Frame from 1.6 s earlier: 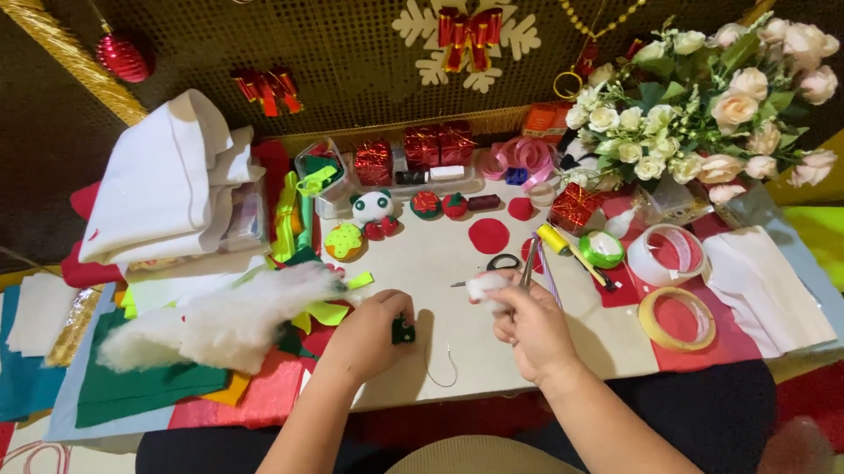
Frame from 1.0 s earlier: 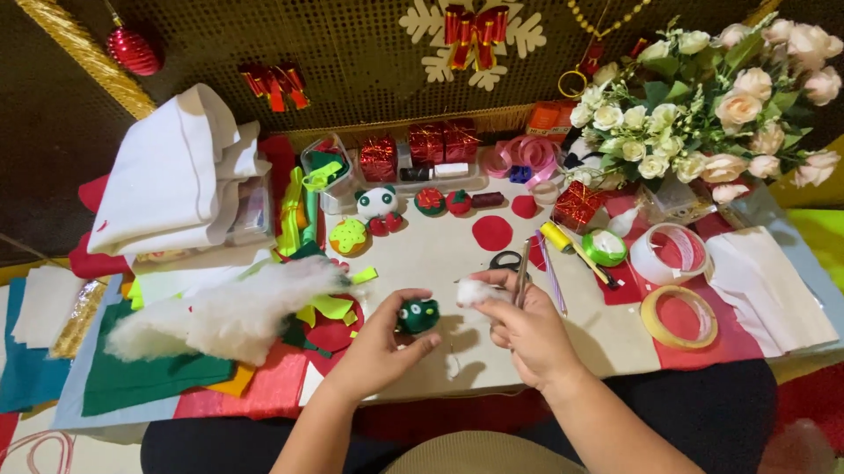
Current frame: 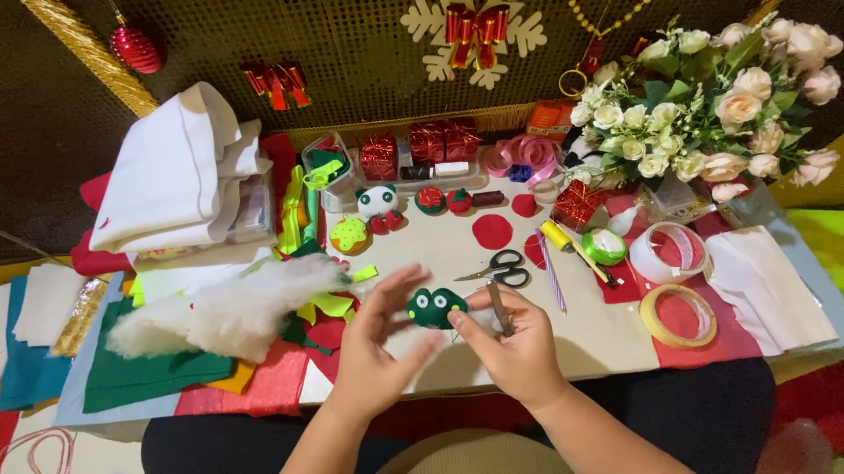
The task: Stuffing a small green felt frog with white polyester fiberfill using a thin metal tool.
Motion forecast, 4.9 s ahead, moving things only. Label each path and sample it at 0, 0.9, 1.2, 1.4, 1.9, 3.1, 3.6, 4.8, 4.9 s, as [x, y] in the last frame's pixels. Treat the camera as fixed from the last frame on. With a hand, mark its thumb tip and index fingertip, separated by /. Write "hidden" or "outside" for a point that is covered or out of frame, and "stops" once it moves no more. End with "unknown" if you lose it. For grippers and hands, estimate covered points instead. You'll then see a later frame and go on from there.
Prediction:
small green felt frog: [437, 309] [436, 334] [440, 335] [426, 320] [425, 325] [401, 317] [411, 323] [413, 337] [413, 338]
small tuft of white fiberfill: [485, 320] [470, 339] [488, 331] [477, 331] [472, 322] [452, 311] [461, 315] [473, 328] [472, 328]
long metal tweezers: [498, 307] [496, 342] [498, 324] [498, 330] [518, 318] [553, 322] [575, 321] [544, 372] [539, 377]
left hand: [440, 334]/[421, 269] [449, 344]/[435, 289] [473, 370]/[428, 280] [446, 329]/[439, 302] [438, 330]/[431, 312] [419, 313]/[413, 310] [432, 322]/[426, 317] [435, 339]/[434, 328] [438, 340]/[433, 332]
right hand: [456, 318]/[461, 311] [475, 342]/[455, 332] [485, 331]/[475, 315] [475, 336]/[474, 322] [494, 322]/[478, 309] [545, 332]/[566, 230] [543, 320]/[514, 316] [503, 358]/[505, 353] [488, 360]/[496, 358]

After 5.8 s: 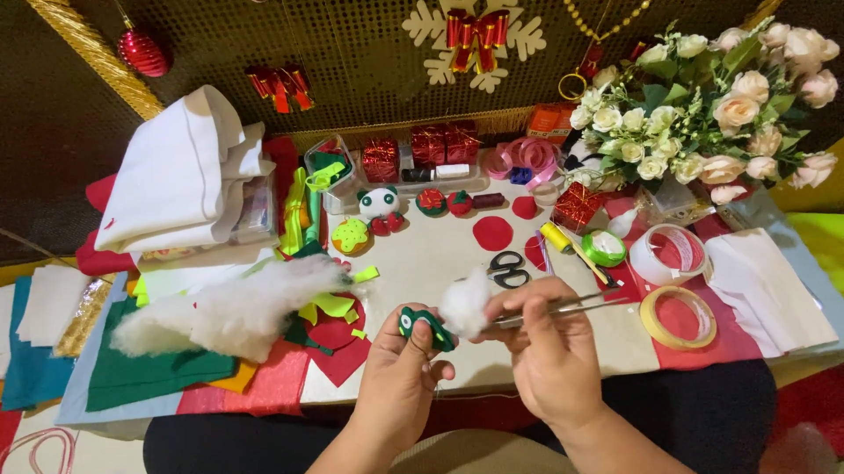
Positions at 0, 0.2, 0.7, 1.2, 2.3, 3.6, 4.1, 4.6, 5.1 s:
small green felt frog: [425, 328] [426, 330] [431, 331] [434, 332] [443, 336] [444, 336] [425, 334] [429, 337] [418, 329]
small tuft of white fiberfill: [468, 303] [477, 302] [486, 303] [481, 306] [485, 300] [479, 305] [464, 303] [471, 311] [467, 315]
long metal tweezers: [554, 309] [580, 330] [590, 340] [586, 333] [577, 332] [562, 316] [568, 325] [559, 313] [544, 326]
left hand: [422, 320]/[429, 318] [427, 322]/[433, 326] [432, 324]/[438, 328] [437, 323]/[439, 326] [451, 336]/[443, 315] [464, 346]/[453, 317] [449, 336]/[440, 318] [459, 348]/[447, 321] [438, 330]/[433, 319]
right hand: [535, 302]/[511, 308] [546, 324]/[513, 325] [549, 330]/[523, 329] [542, 323]/[511, 327] [530, 313]/[504, 321] [517, 302]/[501, 311] [571, 308]/[526, 331] [518, 324]/[541, 302] [501, 335]/[524, 323]

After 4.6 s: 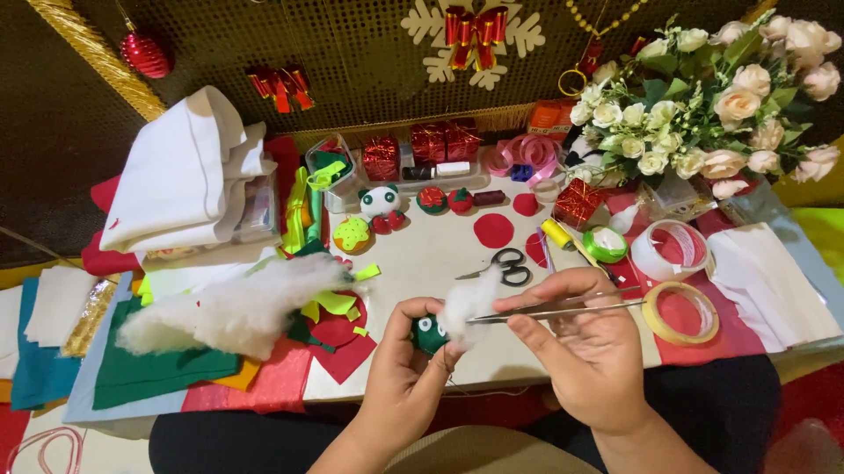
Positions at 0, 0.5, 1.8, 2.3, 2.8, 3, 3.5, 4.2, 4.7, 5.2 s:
small green felt frog: [429, 333] [417, 326] [421, 319] [442, 318] [453, 323] [454, 336] [457, 349] [429, 352] [444, 360] hidden
small tuft of white fiberfill: [470, 307] [465, 311] [465, 296] [500, 285] [516, 341] [511, 345] [509, 347] [472, 366] [475, 368] [467, 371]
long metal tweezers: [557, 308] [542, 321] [591, 291] [536, 276] [527, 292] [523, 299] [513, 316] hidden hidden hidden
left hand: [458, 344]/[447, 317] [437, 327]/[433, 315] [430, 317]/[423, 298] [447, 326]/[436, 298] [476, 362]/[447, 290] [468, 347]/[462, 307] [460, 351]/[470, 322] [433, 349]/[441, 329] [433, 347]/[450, 335] [448, 349]/[446, 339]
right hand: [516, 319]/[539, 297] [500, 331]/[522, 318] [591, 289]/[587, 276] [505, 286]/[514, 259] [472, 333]/[484, 331] [468, 343]/[476, 324] [474, 350]/[486, 334] [464, 370]/[440, 360] [479, 370]/[449, 351] [455, 389]/[450, 363]

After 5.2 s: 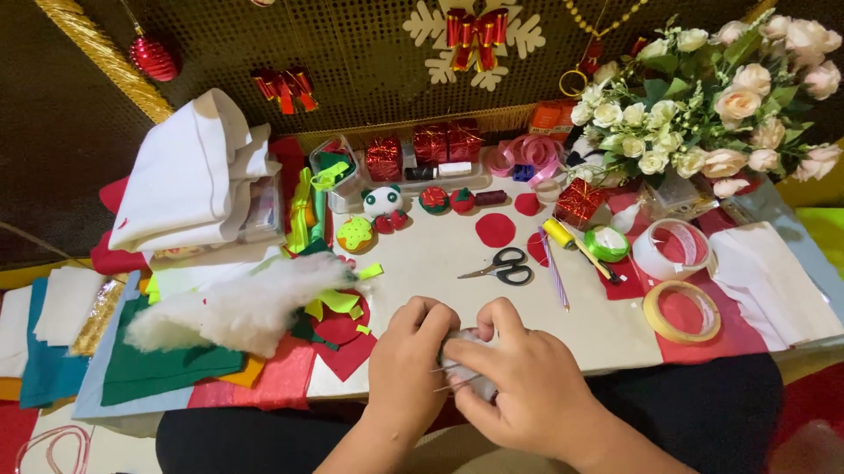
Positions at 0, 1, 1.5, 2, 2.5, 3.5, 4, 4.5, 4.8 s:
left hand: [450, 347]/[449, 337] [476, 335]/[450, 339] [455, 344]/[447, 335] [451, 352]/[449, 338] [468, 338]/[449, 336] [471, 333]/[451, 341] [474, 326]/[449, 336] [477, 327]/[449, 338] [482, 335]/[453, 345]
right hand: [457, 386]/[452, 360] [456, 397]/[455, 359] [459, 393]/[454, 361] [468, 396]/[456, 361] [465, 402]/[452, 361] [465, 398]/[464, 371] [467, 400]/[456, 356] [477, 384]/[461, 356] [483, 388]/[469, 366]

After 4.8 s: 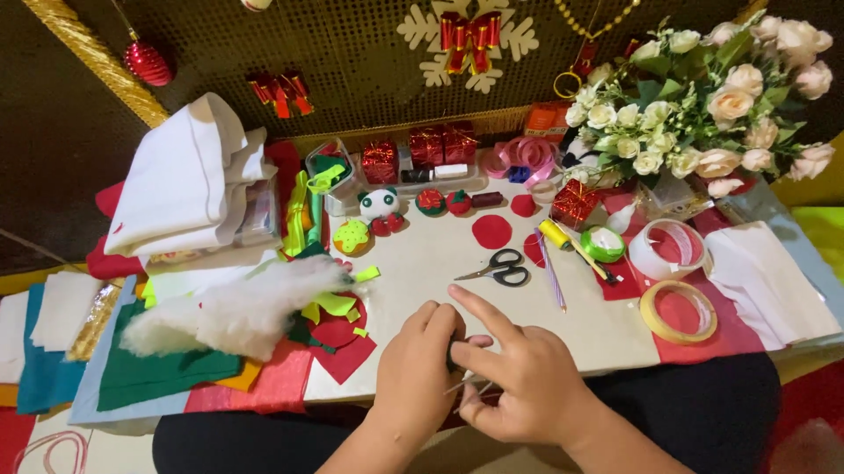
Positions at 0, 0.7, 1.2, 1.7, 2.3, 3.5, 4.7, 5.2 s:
small green felt frog: [452, 355] [454, 338] [446, 338] [449, 339] [460, 346] [475, 339] [466, 361] [466, 367]
long metal tweezers: hidden [530, 399] [533, 387] [549, 402] [530, 383] [556, 396] [567, 409] [578, 420]
left hand: [479, 335]/[450, 345] [464, 353]/[458, 319] [461, 358]/[450, 317] [462, 356]/[459, 312] [477, 362]/[470, 319] [462, 338]/[462, 335] [488, 378]/[481, 340] [490, 382]/[480, 358]
right hand: [480, 388]/[466, 365] [497, 401]/[465, 346] [498, 404]/[458, 340] [503, 407]/[471, 340] [472, 397]/[464, 357] [485, 356]/[490, 346] [507, 357]/[505, 353] [502, 378]/[504, 360]

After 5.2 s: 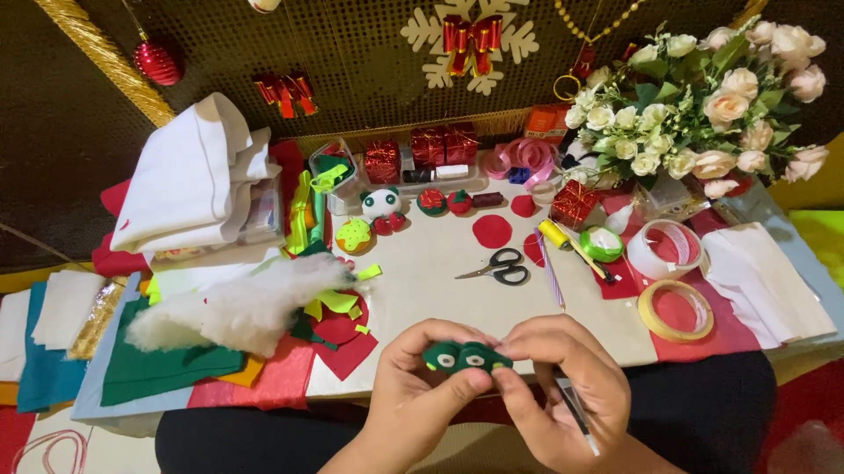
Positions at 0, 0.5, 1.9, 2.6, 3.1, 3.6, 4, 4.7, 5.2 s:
small green felt frog: [466, 359] [465, 361] [474, 368] [480, 383] [482, 377] [467, 354] [487, 348] [447, 314] [422, 330]
long metal tweezers: [574, 409] [574, 426] [674, 369] [598, 351] [612, 347] [631, 331] [568, 346] [522, 282] [513, 296]
left hand: [489, 374]/[479, 352] [486, 383]/[474, 352] [481, 379]/[489, 377] [504, 401]/[490, 382] [508, 396]/[493, 371] [493, 364]/[478, 345] [496, 380]/[474, 318] [450, 319]/[453, 310] [426, 341]/[421, 326]
right hand: [500, 369]/[502, 352] [498, 393]/[508, 368] [711, 361]/[614, 354] [538, 325]/[543, 359] [556, 323]/[548, 323] [593, 303]/[589, 335] [526, 334]/[523, 348] [522, 300]/[516, 277] [482, 317]/[433, 345]

